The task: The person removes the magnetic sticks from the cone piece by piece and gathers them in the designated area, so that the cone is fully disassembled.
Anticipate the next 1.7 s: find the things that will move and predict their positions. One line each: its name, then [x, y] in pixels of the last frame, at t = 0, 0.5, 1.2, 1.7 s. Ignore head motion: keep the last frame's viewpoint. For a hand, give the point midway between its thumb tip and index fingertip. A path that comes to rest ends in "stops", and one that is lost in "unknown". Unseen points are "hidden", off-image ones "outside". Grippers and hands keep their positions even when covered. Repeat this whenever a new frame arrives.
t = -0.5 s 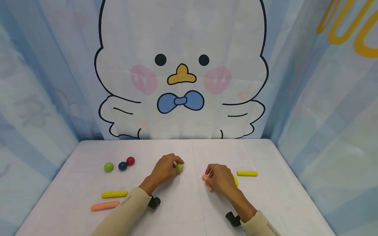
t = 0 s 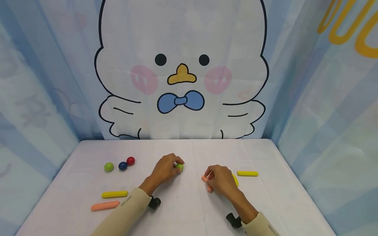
green magnetic ball: [180, 168] [174, 169] [145, 171] [135, 174]
left hand: [183, 167] [178, 169] [149, 171] [140, 174]

